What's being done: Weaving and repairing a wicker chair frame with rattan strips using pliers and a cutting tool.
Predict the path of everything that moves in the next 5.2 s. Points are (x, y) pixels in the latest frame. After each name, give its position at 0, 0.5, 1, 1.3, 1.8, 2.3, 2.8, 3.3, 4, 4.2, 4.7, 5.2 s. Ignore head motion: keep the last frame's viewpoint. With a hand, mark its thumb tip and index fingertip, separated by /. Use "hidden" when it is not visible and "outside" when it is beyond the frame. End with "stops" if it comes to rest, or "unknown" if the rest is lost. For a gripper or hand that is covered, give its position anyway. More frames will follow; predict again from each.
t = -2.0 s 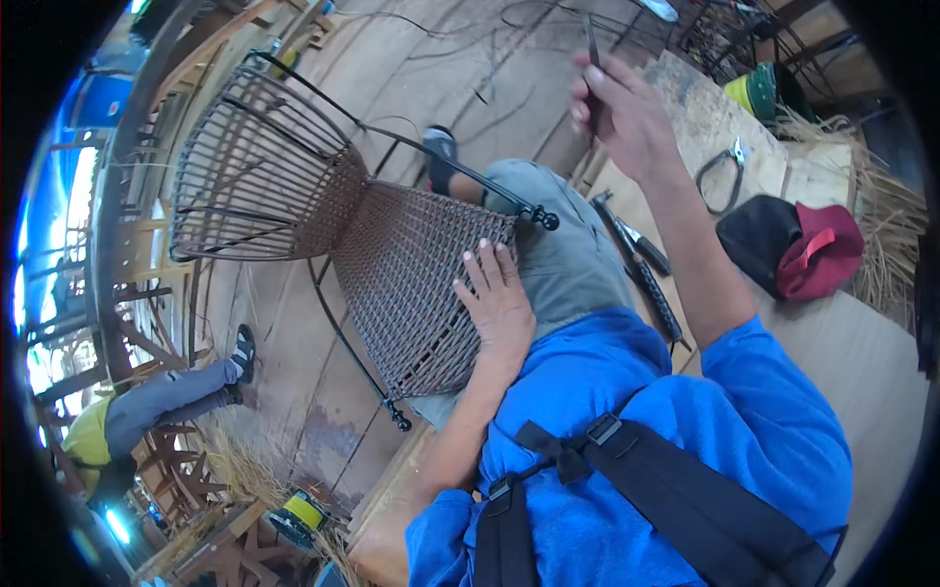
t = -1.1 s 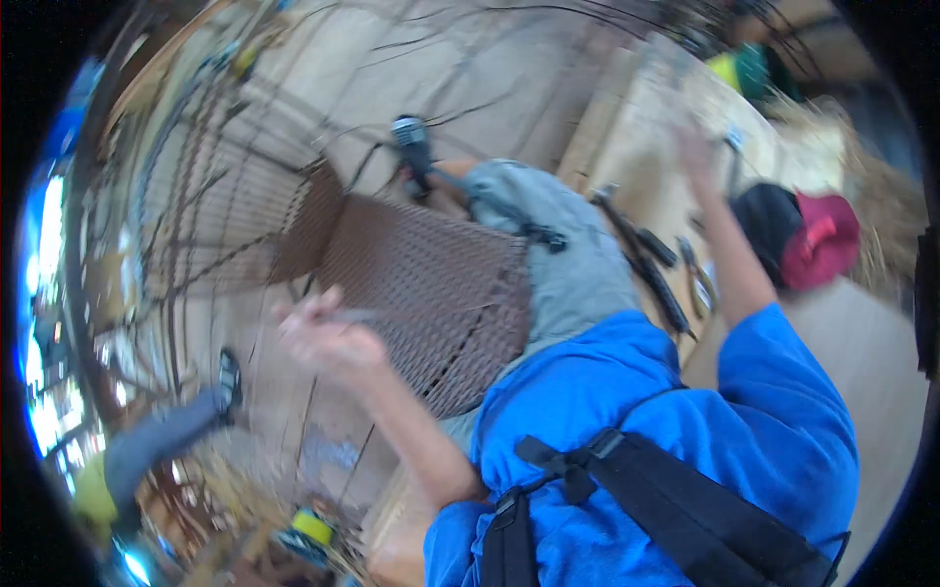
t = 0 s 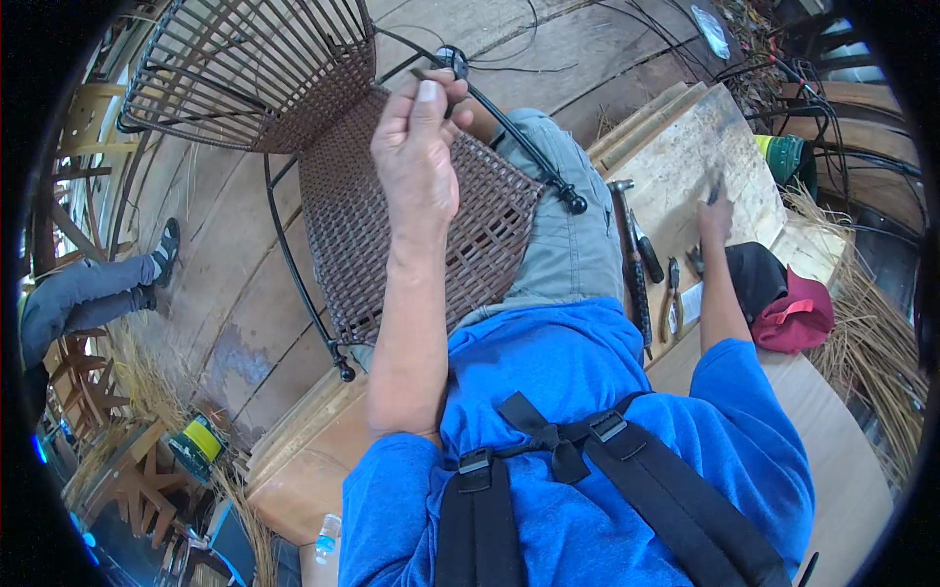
long brown rattan strip: (448, 94) (510, 113) (535, 112) (535, 114) (542, 117) (509, 146) (531, 173) (615, 184) (632, 182) (634, 166) (621, 124) (581, 110)
black-handled cutting snips: (715, 198) (710, 190) (610, 174) (587, 172) (607, 173) (684, 180) stops
black-handled pointed weaving knife: (645, 249) (645, 249) (645, 249) (645, 249) (645, 249) (645, 249) (661, 263) (558, 268) (406, 251) (457, 253) (512, 211) (513, 210)
left hand: (426, 83)/(444, 77) (492, 105)/(502, 106) (545, 138)/(553, 140) (550, 147)/(557, 150) (553, 157)/(555, 156) (459, 120)/(458, 115) (550, 244)/(550, 244) (543, 267)/(548, 281) (424, 245)/(431, 247) (460, 257)/(456, 250) (498, 228)/(483, 232) (496, 227)/(484, 232)
right hand: (704, 200)/(728, 189) (696, 191)/(699, 185) (579, 221)/(594, 179) (576, 223)/(590, 181) (602, 226)/(601, 182) (671, 198)/(693, 179) (662, 247)/(664, 242) (578, 291)/(568, 264) (598, 258)/(576, 261) (613, 237)/(593, 232) (599, 169)/(599, 167) (554, 157)/(569, 157)

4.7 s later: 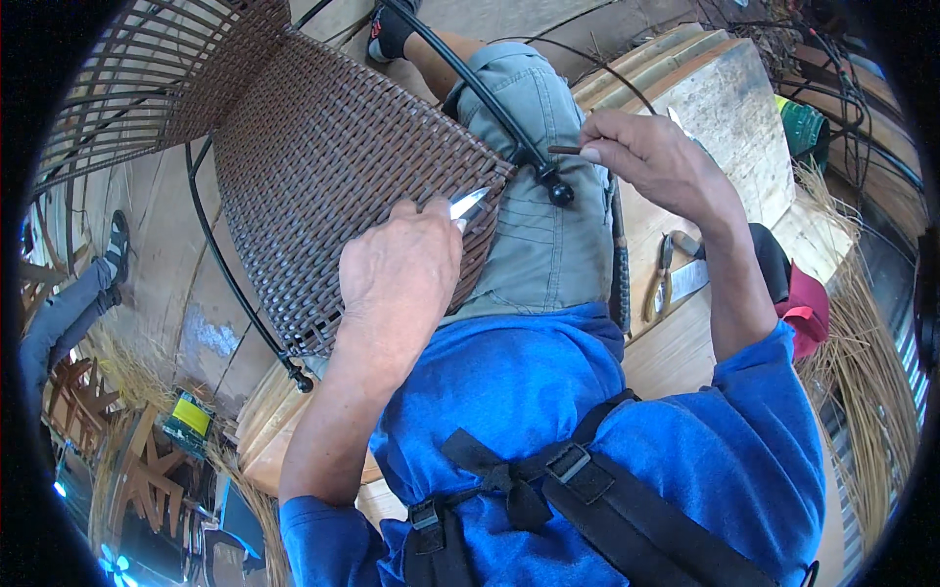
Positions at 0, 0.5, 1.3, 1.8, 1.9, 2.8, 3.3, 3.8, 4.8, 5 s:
long brown rattan strip: (624, 84) (565, 58) (496, 172) (493, 176) (493, 177) (479, 172) (480, 177) (479, 187) (486, 200) (486, 198)
black-handled pointed weaving knife: (461, 207) (463, 205) (463, 213) (464, 213) (464, 214) (446, 221) (457, 215) stops
left hand: (444, 230)/(425, 232) (441, 229)/(426, 232) (460, 228)/(434, 240) (462, 228)/(439, 238) (462, 228)/(440, 236) (423, 250)/(410, 253) (427, 238)/(418, 251) (423, 237)/(415, 246) (430, 230)/(419, 243) (429, 230)/(419, 244)
right hand: (587, 148)/(587, 138) (521, 129)/(543, 123) (495, 163)/(527, 153) (502, 162)/(529, 151) (502, 165)/(526, 155) (493, 171)/(512, 165) (492, 178)/(508, 161) (496, 171)/(499, 161) (481, 186)/(496, 164) (484, 180)/(501, 158)

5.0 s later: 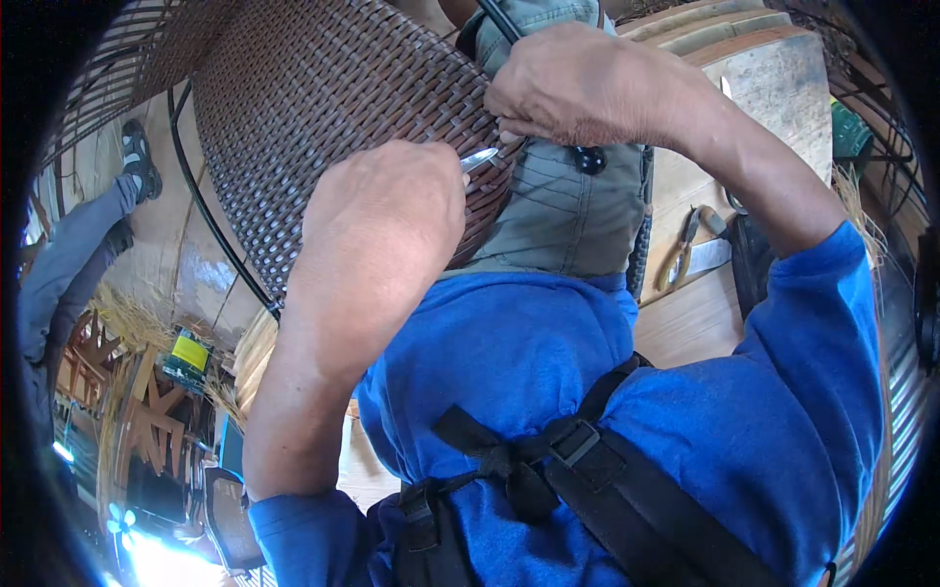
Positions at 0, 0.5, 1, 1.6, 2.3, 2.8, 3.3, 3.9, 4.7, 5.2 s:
long brown rattan strip: (508, 148) (498, 151) (518, 117) (491, 141) (482, 157) (338, 282) (462, 167) (350, 245) (418, 196) (309, 286)
black-handled pointed weaving knife: (472, 163) (469, 165) (466, 151) (438, 183) hidden hidden (418, 193) (285, 306) (388, 219) (283, 320)
left hand: (437, 183)/(424, 195) (452, 183)/(426, 193) (454, 191)/(422, 205) (421, 199)/(401, 204) (456, 175)/(425, 183) (317, 313)/(302, 329) (400, 206)/(386, 211) (299, 301)/(290, 310) (380, 226)/(364, 233) (284, 322)/(277, 330)
right hand: (507, 127)/(531, 103) (512, 135)/(526, 123) (511, 95)/(527, 75) (525, 134)/(541, 120) (499, 145)/(518, 129) (363, 264)/(375, 218) (490, 160)/(507, 141) (358, 193)/(368, 149) (454, 183)/(472, 172) (323, 260)/(330, 220)

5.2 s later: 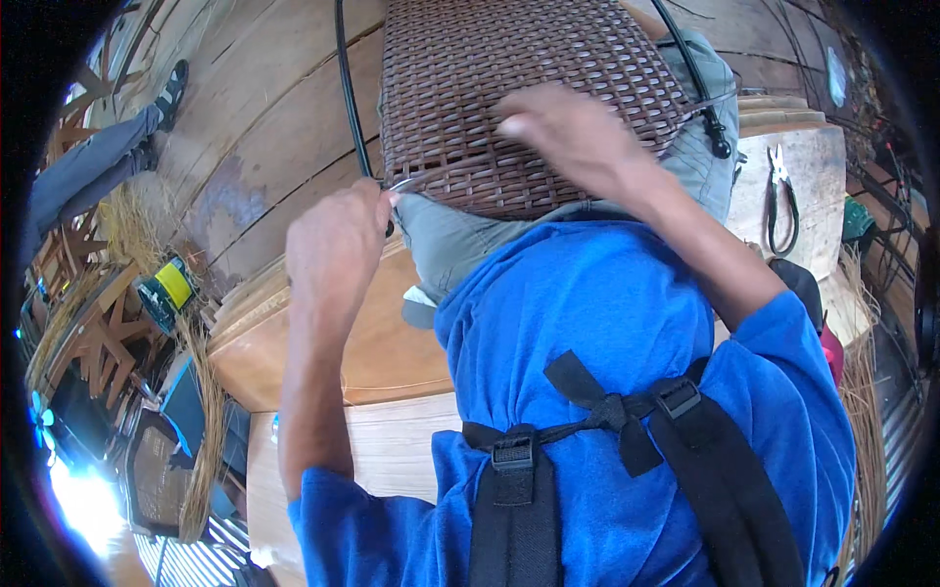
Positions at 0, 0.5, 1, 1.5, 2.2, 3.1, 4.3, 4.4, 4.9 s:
long brown rattan strip: (448, 169) (532, 143) (546, 143) (367, 185) (495, 155) (385, 170) (371, 190) (359, 188) (400, 156)
black-handled pointed weaving knife: (392, 195) (484, 159) (503, 158) (314, 207) hidden (336, 188) (329, 201) (311, 204) (360, 189)
left hand: (399, 192)/(372, 208) (473, 161)/(453, 169) (493, 160)/(471, 168) (307, 218)/(285, 230) (441, 169)/(421, 176) (323, 196)/(307, 212) (342, 204)/(317, 208) (305, 206)/(284, 217) (342, 196)/(333, 200)
right hand: (516, 128)/(517, 111) (572, 134)/(589, 134) (583, 137)/(594, 138) (452, 115)/(459, 110) (531, 147)/(543, 146) (423, 160)/(440, 160) (422, 133)/(446, 128) (399, 125)/(413, 120) (412, 154)/(428, 150)

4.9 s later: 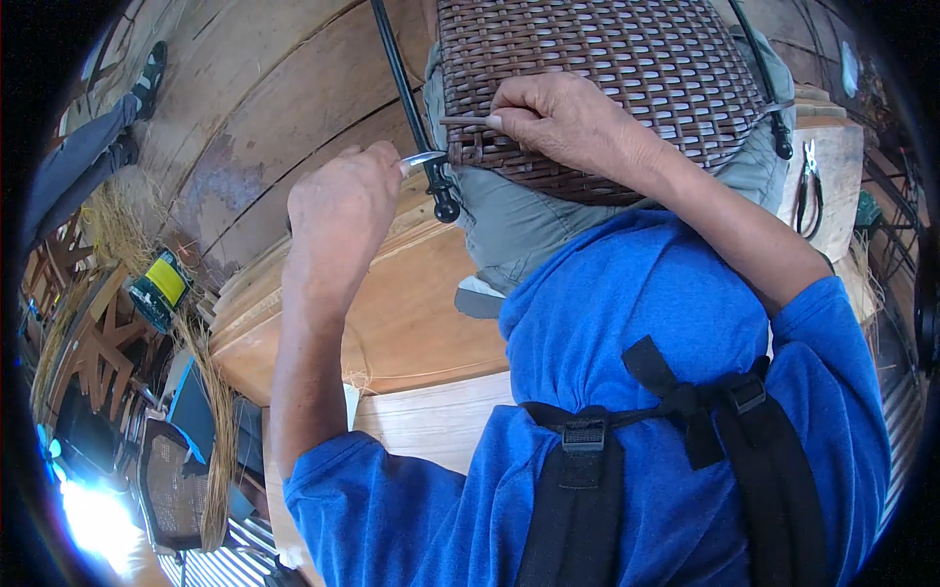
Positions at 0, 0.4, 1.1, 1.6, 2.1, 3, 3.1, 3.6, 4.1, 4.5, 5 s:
brown wicker chair with black metal frame: (570, 26) (570, 26) (570, 26) (570, 26) (570, 26) (570, 26) (570, 26) (570, 26) (570, 26) (570, 26) outside
long brown rattan strip: (473, 122) (479, 116) (496, 109) (500, 108) (498, 134) (500, 149) (498, 149) (481, 150) (485, 151) (409, 158) (440, 144)
black-handled pointed weaving knife: (416, 160) (417, 156) (424, 158) (427, 166) (430, 152) (435, 158) (436, 158) (390, 152) (444, 130) (328, 165) (379, 176)
left hand: (394, 168)/(379, 173) (402, 164)/(383, 168) (405, 162)/(388, 165) (422, 177)/(401, 179) (410, 164)/(389, 169) (426, 164)/(407, 158) (427, 166)/(407, 162) (393, 167)/(382, 153) (437, 153)/(429, 147) (345, 168)/(331, 175) (344, 140)/(388, 137)
right hand: (493, 121)/(503, 117) (499, 115)/(512, 120) (506, 109)/(516, 120) (509, 108)/(516, 120) (504, 127)/(528, 131) (502, 134)/(530, 137) (496, 136)/(524, 137) (485, 152)/(501, 145) (495, 148)/(511, 138) (632, 110)/(632, 85) (791, 117)/(786, 117)

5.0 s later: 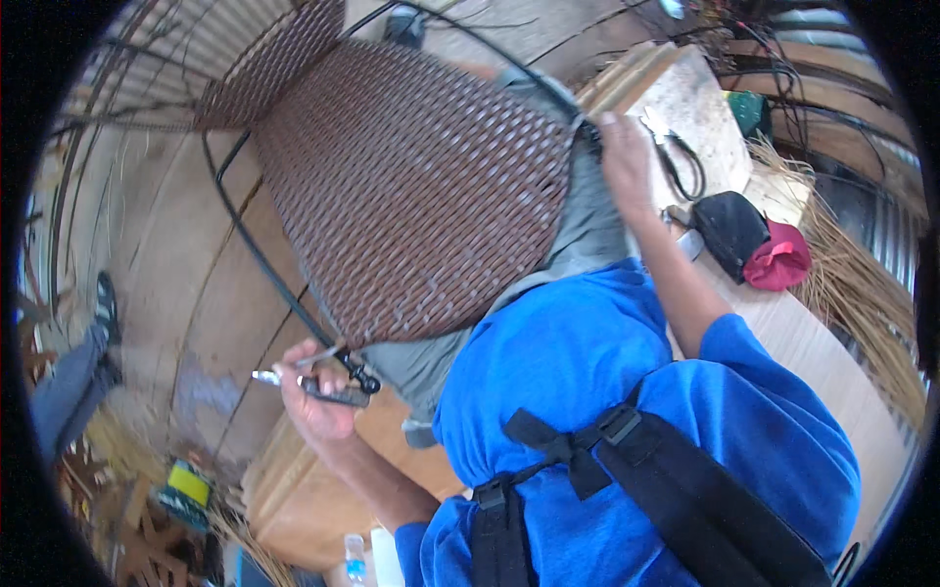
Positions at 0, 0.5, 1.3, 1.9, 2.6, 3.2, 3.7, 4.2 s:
brown wicker chair with black metal frame: (331, 125) (319, 112) (306, 112) stops
long brown rattan strip: (331, 352) (297, 385) (612, 102) (647, 47) (475, 250) (534, 171) stops
black-handled pointed weaving knife: (308, 384) (253, 448) (278, 363) (672, 186) (481, 214) (604, 138) (570, 124) (571, 124)
left hand: (273, 369)/(301, 353) (220, 448)/(230, 459) (255, 287)/(273, 265) (598, 40)/(590, 47) (301, 243)/(293, 204) (527, 156)/(517, 164) (531, 150)/(522, 170) (537, 145)/(540, 162)
right hand: (608, 118)/(608, 117) (590, 117)/(588, 124) (598, 140)/(563, 135) (666, 161)/(651, 166) (499, 225)/(499, 201) (623, 133)/(631, 149) (585, 111)/(598, 107) (584, 101)/(587, 91)

